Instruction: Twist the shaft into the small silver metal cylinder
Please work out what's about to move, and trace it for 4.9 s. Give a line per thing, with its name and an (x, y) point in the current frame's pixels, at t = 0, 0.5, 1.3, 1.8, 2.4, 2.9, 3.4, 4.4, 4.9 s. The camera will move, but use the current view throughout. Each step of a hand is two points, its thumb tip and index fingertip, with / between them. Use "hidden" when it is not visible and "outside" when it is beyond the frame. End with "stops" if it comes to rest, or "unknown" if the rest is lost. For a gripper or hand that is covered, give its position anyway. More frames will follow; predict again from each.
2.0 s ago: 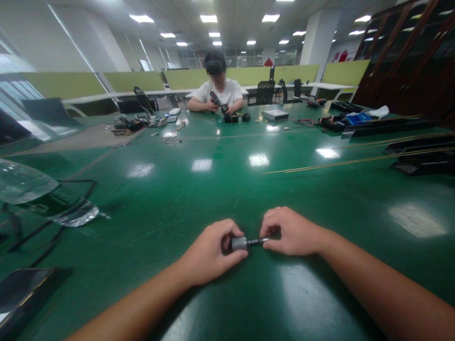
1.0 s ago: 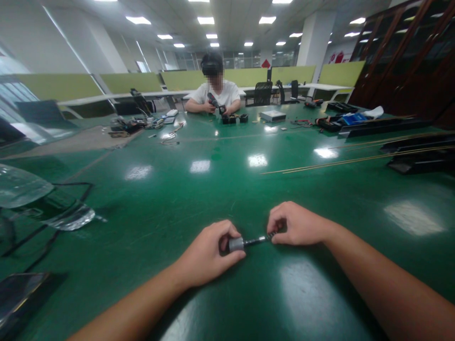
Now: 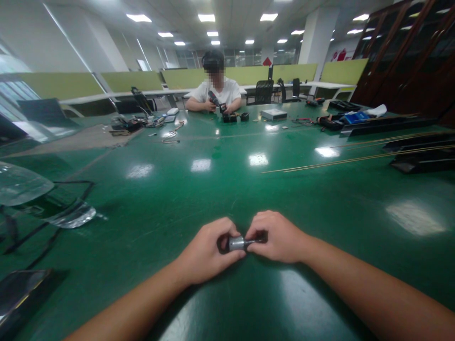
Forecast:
small dark metal fitting: (249, 242) (257, 241) (272, 235) (269, 237) (247, 240) (249, 243) (250, 241) (263, 238) (271, 234)
right hand: (250, 249)/(249, 246) (259, 247)/(259, 244) (276, 241)/(273, 238) (273, 243)/(271, 240) (246, 246)/(247, 240) (251, 252)/(247, 243) (253, 247)/(250, 243) (267, 243)/(263, 241) (275, 240)/(271, 237)

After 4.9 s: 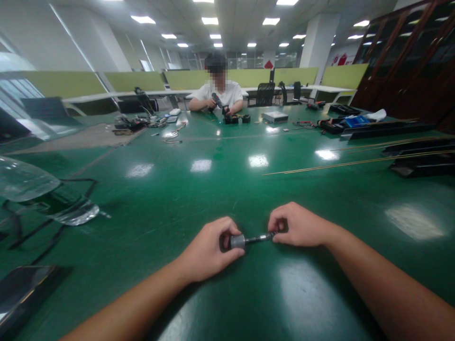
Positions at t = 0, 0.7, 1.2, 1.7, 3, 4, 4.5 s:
small dark metal fitting: (272, 234) (253, 239) (248, 240) (249, 242) (259, 240) (267, 237) (272, 235)
right hand: (276, 240)/(272, 237) (255, 243)/(253, 241) (249, 245)/(248, 241) (251, 247)/(247, 243) (262, 245)/(258, 243) (271, 242)/(266, 240) (275, 241)/(270, 238)

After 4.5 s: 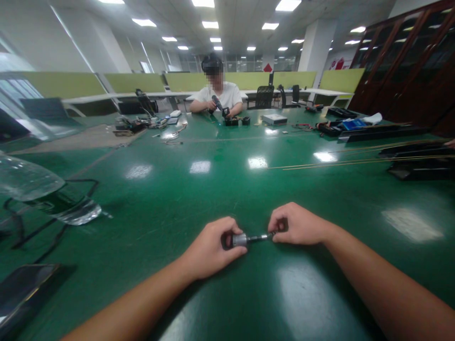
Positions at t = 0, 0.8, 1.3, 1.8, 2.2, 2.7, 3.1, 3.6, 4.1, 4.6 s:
small dark metal fitting: (272, 234) (250, 241) (253, 241) (258, 240) (255, 240) (264, 238) (267, 237) (273, 233) (249, 243) (250, 242)
right hand: (275, 240)/(270, 237) (251, 248)/(249, 243) (255, 246)/(253, 243) (260, 246)/(258, 243) (256, 247)/(257, 242) (266, 244)/(265, 242) (271, 243)/(265, 241) (278, 237)/(273, 234) (250, 249)/(247, 244) (252, 247)/(249, 241)

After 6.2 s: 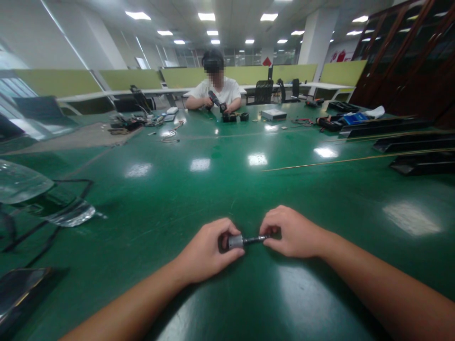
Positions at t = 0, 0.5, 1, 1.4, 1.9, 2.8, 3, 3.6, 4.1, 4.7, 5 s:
small dark metal fitting: (264, 238) (270, 233) (244, 240) (248, 242) (252, 240) (270, 235) (271, 234) (256, 237) (247, 241) (251, 240) (258, 238)
right hand: (268, 242)/(263, 240) (276, 237)/(272, 236) (246, 246)/(243, 241) (249, 248)/(246, 242) (254, 246)/(251, 242) (272, 241)/(269, 238) (275, 240)/(272, 237) (256, 246)/(255, 242) (247, 248)/(247, 243) (254, 246)/(249, 242) (261, 244)/(256, 241)

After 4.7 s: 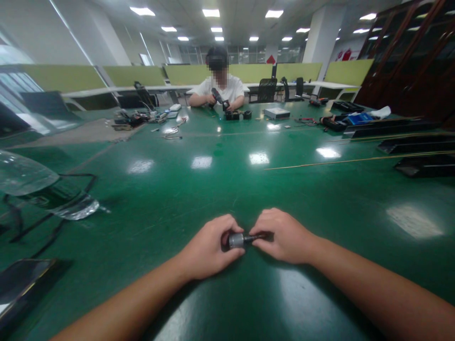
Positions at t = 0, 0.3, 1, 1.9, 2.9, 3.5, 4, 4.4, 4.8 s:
small dark metal fitting: (252, 238) (260, 236) (271, 231) (249, 237) (254, 239) (264, 237) (270, 235) (275, 231) (271, 233)
right hand: (255, 244)/(250, 240) (262, 242)/(258, 239) (275, 235)/(271, 235) (249, 243)/(249, 240) (256, 245)/(254, 240) (266, 243)/(265, 241) (273, 240)/(272, 238) (277, 237)/(276, 236) (271, 240)/(270, 238)

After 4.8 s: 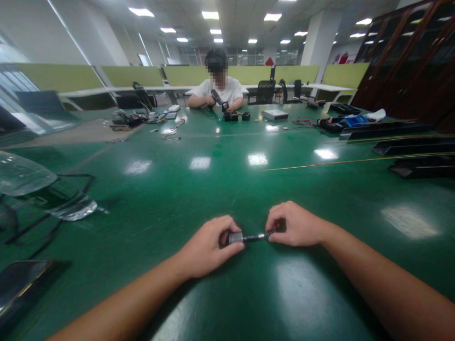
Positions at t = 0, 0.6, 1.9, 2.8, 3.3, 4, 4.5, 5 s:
small dark metal fitting: (269, 233) (246, 238) (255, 237) (266, 234) (247, 235) (248, 235) (252, 237) (259, 237)
right hand: (269, 240)/(268, 238) (247, 243)/(245, 240) (258, 243)/(256, 239) (269, 240)/(267, 237) (246, 242)/(241, 233) (249, 241)/(245, 237) (254, 243)/(252, 239) (260, 244)/(261, 240)

